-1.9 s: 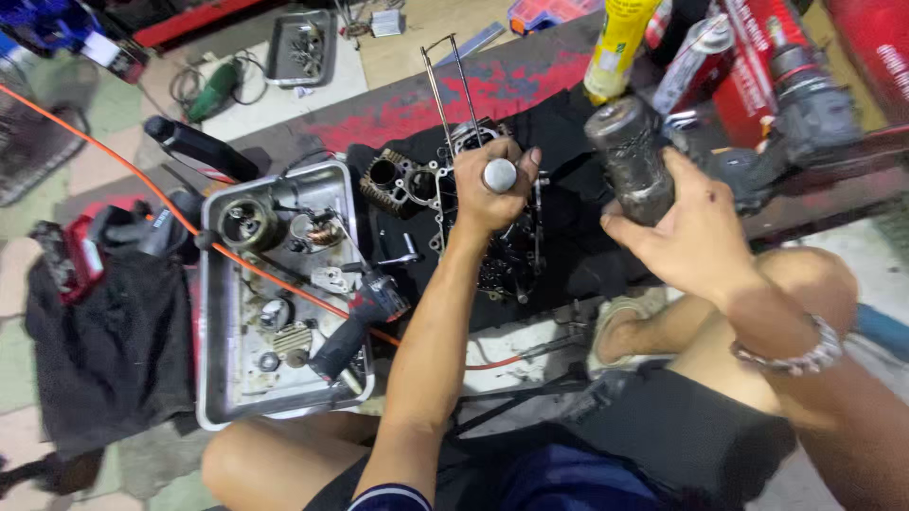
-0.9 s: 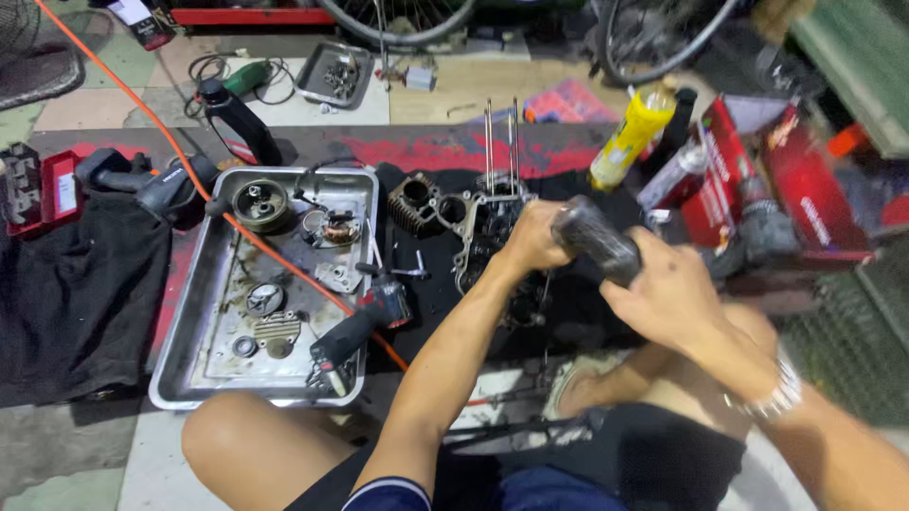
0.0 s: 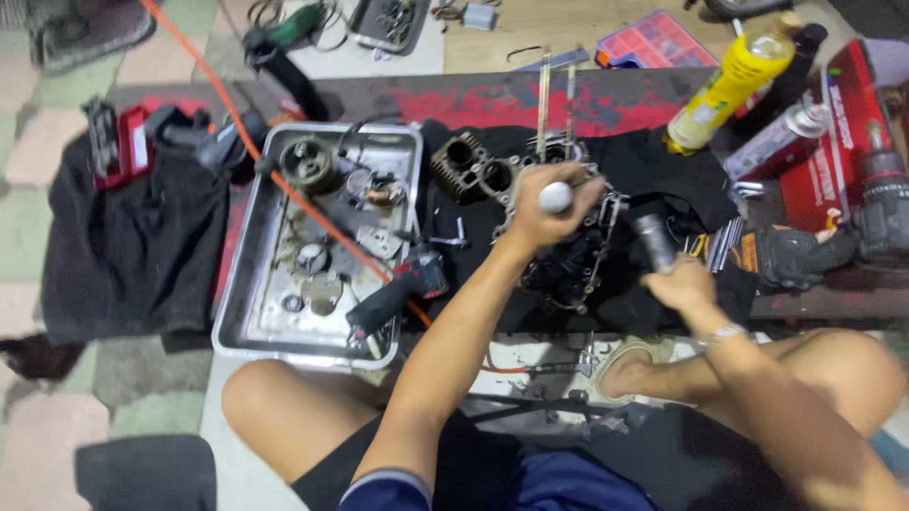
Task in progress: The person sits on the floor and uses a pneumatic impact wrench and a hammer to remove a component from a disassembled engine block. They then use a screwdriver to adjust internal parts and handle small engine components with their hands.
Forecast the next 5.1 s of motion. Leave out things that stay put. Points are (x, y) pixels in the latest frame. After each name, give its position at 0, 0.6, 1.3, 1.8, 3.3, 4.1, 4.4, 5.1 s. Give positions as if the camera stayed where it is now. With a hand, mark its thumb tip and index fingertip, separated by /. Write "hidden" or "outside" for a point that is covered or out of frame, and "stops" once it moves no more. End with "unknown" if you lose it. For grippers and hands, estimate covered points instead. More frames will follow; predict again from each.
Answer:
silver manual impact driver: (555, 199) (546, 194) (627, 178) (611, 183) (473, 232) (469, 237) (479, 227) (532, 160)
dark steel cylinder hammer: (658, 244) (658, 238) (658, 238) (658, 238) (658, 238) (658, 238) (658, 238) (627, 227)
left hand: (600, 183)/(584, 193) (584, 163)/(565, 176) (627, 192)/(599, 196) (629, 194)/(599, 198) (484, 216)/(483, 241) (476, 218)/(477, 251) (485, 214)/(490, 247) (552, 143)/(534, 165)
right hand: (649, 279)/(677, 268) (648, 219)/(679, 189) (559, 173)/(575, 204) (530, 215)/(549, 225) (597, 271)/(589, 209) (604, 255)/(609, 234) (608, 265)/(608, 233) (624, 254)/(624, 247)

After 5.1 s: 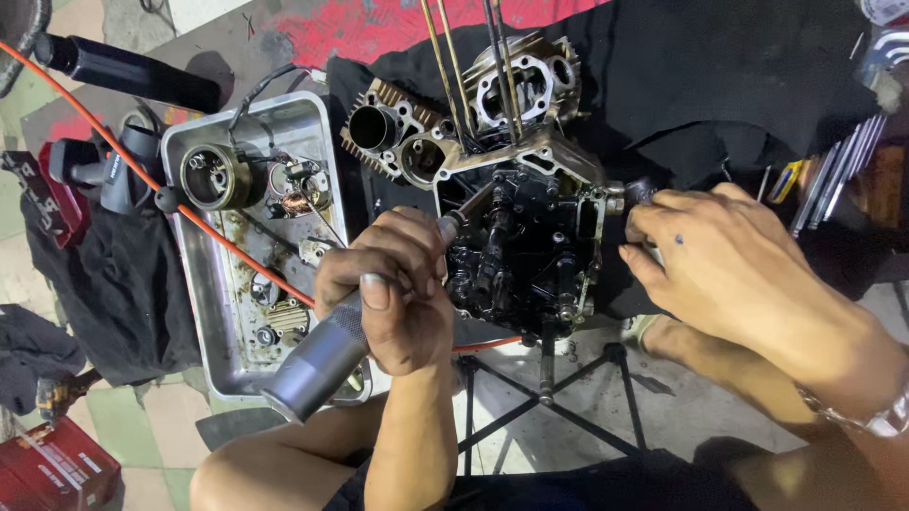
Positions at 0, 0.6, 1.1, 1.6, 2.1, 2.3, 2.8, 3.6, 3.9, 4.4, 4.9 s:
silver manual impact driver: (358, 319) (364, 309) (359, 309) (412, 273) (478, 262) (466, 260) (460, 331) (410, 271) (399, 274) (478, 241) (424, 340)
dark steel cylinder hammer: (642, 210) (642, 205) (650, 209) (662, 177) (676, 398) (580, 338) (717, 329) (692, 157) (684, 155) (707, 170) (704, 169)
left hand: (377, 286)/(389, 283) (391, 275)/(400, 274) (401, 260)/(389, 290) (519, 224)/(459, 254) (552, 259)/(497, 258) (539, 275)/(517, 240) (462, 387)/(467, 273) (413, 194)/(446, 223) (398, 202)/(438, 227) (533, 172)/(516, 203) (533, 361)/(460, 349)
right hand: (634, 263)/(642, 236) (652, 335)/(640, 268) (666, 258)/(685, 252) (653, 218)/(687, 196) outside/(692, 482) (561, 487)/(647, 430) (649, 412)/(755, 349) (675, 211)/(738, 172) (672, 210)/(731, 175) (681, 209)/(685, 218) (678, 224)/(690, 226)

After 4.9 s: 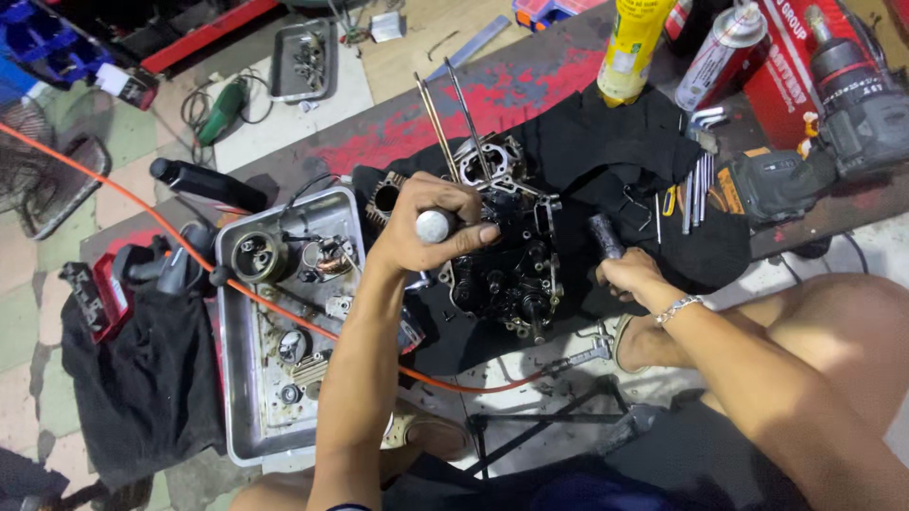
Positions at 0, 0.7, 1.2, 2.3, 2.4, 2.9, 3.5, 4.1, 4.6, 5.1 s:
silver manual impact driver: (436, 224) (469, 221) (469, 204) (456, 216) (467, 227) (441, 207) (461, 205) (450, 200) (449, 205) (449, 207)
dark steel cylinder hammer: (608, 243) (583, 203) hidden (604, 211) (605, 213) (610, 226) (615, 240) stops
left hand: (494, 233)/(455, 232) (506, 191)/(478, 215) (495, 189)/(478, 199) (486, 217)/(452, 194) (504, 219)/(463, 203) (482, 205)/(475, 181) (491, 193)/(483, 187) (475, 195)/(466, 187) (479, 204)/(464, 194) (485, 199)/(471, 183)
right hand: (600, 277)/(609, 279) (599, 244)/(637, 199) (527, 305)/(547, 220) (601, 230)/(624, 197) (574, 184)/(586, 160) (469, 232)/(449, 212) (470, 222)/(441, 178) (435, 223)/(438, 170) (441, 207)/(437, 168) (461, 214)/(451, 183)

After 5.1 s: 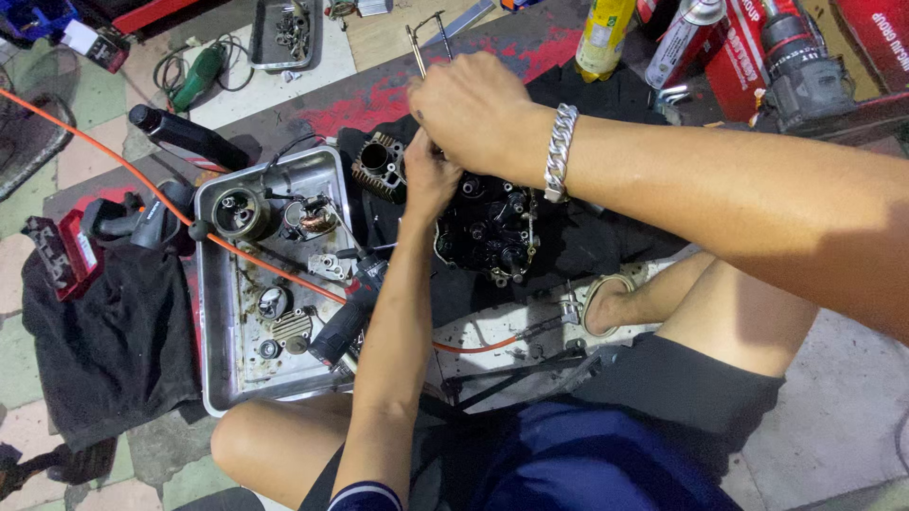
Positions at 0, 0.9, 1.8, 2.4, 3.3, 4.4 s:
silver manual impact driver: (438, 143) (433, 138) (598, 75) (628, 124) (598, 122) (504, 146)
left hand: (470, 143)/(457, 128) (465, 159)/(459, 139) (459, 148)/(450, 137) (426, 272)/(424, 262) (427, 259)/(415, 248) (560, 123)/(521, 142)
right hand: (452, 139)/(442, 108) (439, 150)/(415, 116) (594, 87)/(605, 59) (658, 96)/(674, 106) (602, 118)/(622, 106) (580, 168)/(581, 158)

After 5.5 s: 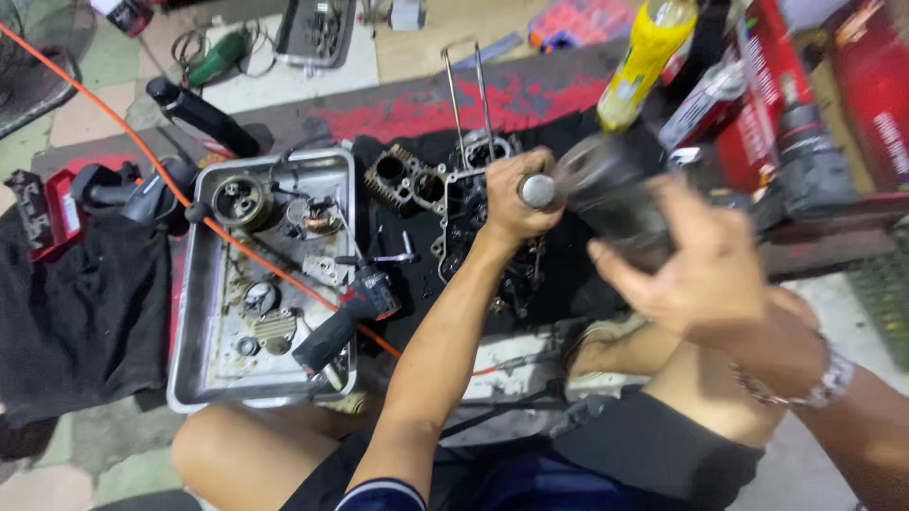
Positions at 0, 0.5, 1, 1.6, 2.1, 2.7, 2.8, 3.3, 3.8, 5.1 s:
silver manual impact driver: (535, 190) (525, 197) (600, 186) (624, 160) (565, 165) (555, 175) (560, 172) (560, 171) (537, 185) (705, 123)
dark steel cylinder hammer: (618, 203) (582, 215) (605, 217) (594, 242) stops
left hand: (577, 172)/(553, 172) (583, 170)/(566, 173) (595, 162)/(570, 169) (553, 176)/(543, 160) (535, 170)/(528, 144) (535, 181)/(534, 152) (526, 180)/(537, 158) (527, 185)/(538, 165) (522, 191)/(528, 178) (523, 181)/(516, 173)
right hand: (598, 251)/(638, 192) (625, 238)/(663, 192) (603, 250)/(622, 231) (534, 192)/(562, 141) (537, 167)/(526, 138) (551, 177)/(540, 149) (547, 170)/(527, 127) (531, 187)/(535, 117) (539, 200)/(546, 156) (620, 152)/(627, 167)

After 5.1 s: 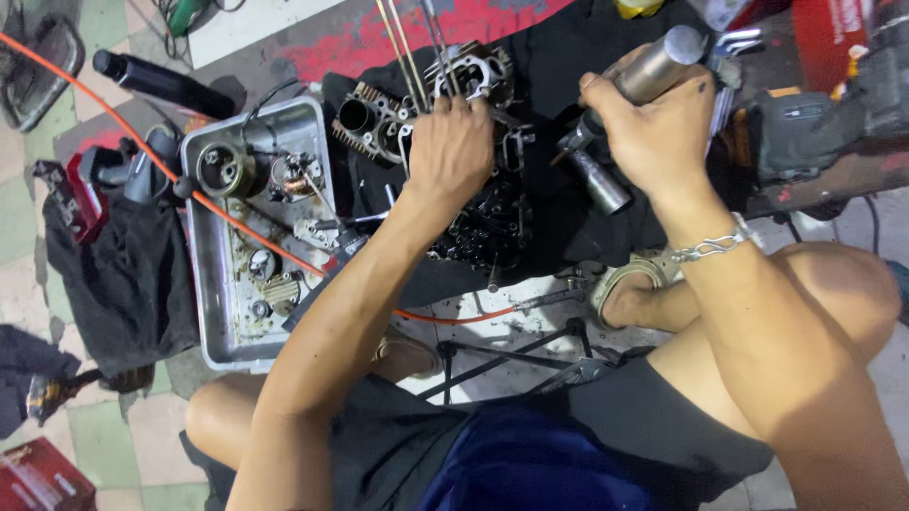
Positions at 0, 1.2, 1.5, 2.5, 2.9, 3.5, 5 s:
silver manual impact driver: (636, 82) (547, 208) (545, 223) stops
grey and red cordless driver: hidden (368, 252) (323, 224) (381, 270) (386, 255) (371, 252) (464, 104)
left hand: (478, 123)/(470, 111) (355, 275)/(315, 240) (322, 270)/(294, 234) (388, 272)/(378, 249) (385, 272)/(371, 254) (381, 263)/(370, 254) (404, 196)/(386, 158)
right hand: (586, 78)/(601, 97) (565, 206)/(563, 182) (558, 184)/(559, 144) (505, 154)/(508, 128) (503, 159)/(510, 129) (500, 164)/(507, 133) (379, 135)/(371, 130)

